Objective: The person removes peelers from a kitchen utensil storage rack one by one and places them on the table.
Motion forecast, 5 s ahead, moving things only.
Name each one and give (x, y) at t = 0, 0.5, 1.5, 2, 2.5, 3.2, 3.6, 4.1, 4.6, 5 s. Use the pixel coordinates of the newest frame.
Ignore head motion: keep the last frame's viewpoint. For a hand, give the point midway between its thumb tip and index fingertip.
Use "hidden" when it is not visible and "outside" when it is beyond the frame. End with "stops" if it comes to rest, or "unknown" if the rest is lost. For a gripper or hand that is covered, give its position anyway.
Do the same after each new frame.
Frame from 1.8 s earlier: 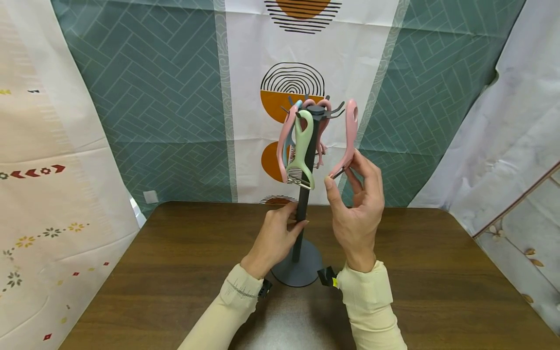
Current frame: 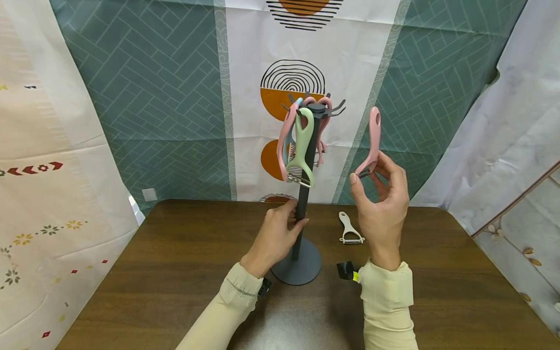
pink peeler: (374, 151) (377, 155) (386, 160) (385, 162) (386, 167) (388, 170) (388, 174) (385, 179) (384, 183) (386, 184)
right hand: (362, 164) (365, 166) (376, 170) (376, 173) (378, 178) (383, 182) (382, 185) (380, 190) (380, 193) (382, 194)

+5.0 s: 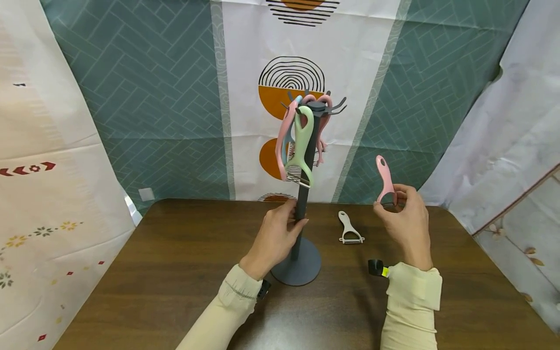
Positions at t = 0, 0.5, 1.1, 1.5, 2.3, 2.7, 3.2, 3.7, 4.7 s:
pink peeler: (387, 184) (389, 186) (387, 189) (385, 191) (384, 196) (385, 198) (384, 200) (383, 202) (383, 206)
right hand: (383, 194) (387, 198) (383, 200) (383, 203) (382, 206) (383, 209) (382, 213) (382, 215) (381, 218)

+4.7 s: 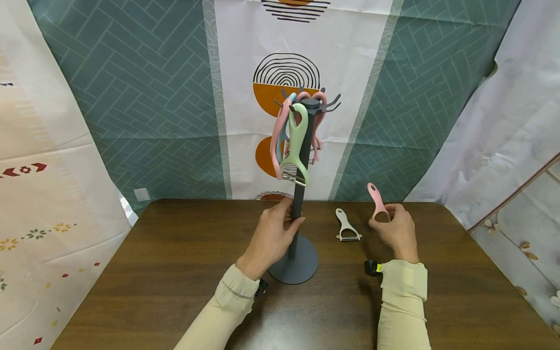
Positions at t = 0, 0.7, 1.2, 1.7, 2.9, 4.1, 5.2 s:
pink peeler: (379, 203) (377, 205) (377, 206) (377, 208) (377, 210) (376, 214) (373, 219)
right hand: (377, 215) (376, 217) (376, 218) (376, 219) (375, 223) (375, 226) (372, 230)

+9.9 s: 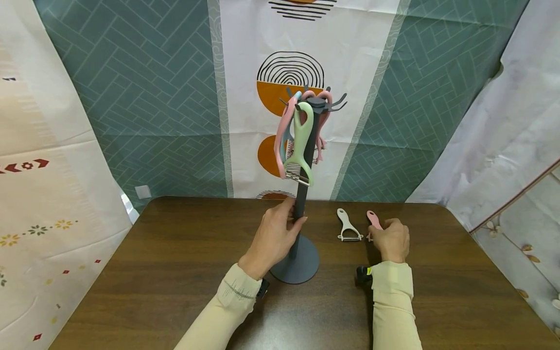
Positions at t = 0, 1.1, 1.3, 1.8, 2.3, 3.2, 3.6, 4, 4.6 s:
dark gray utensil rack: (303, 184) (302, 184) (303, 184) (303, 184) (302, 184) (299, 184) (296, 184) (295, 185) (291, 184)
right hand: (378, 226) (370, 208) (370, 206) (368, 201) (367, 195) stops

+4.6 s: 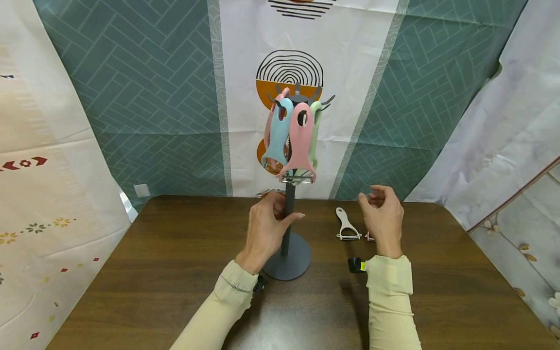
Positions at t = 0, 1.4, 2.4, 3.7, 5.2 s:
right hand: (364, 190) (365, 189) (364, 185) (355, 177) (349, 171)

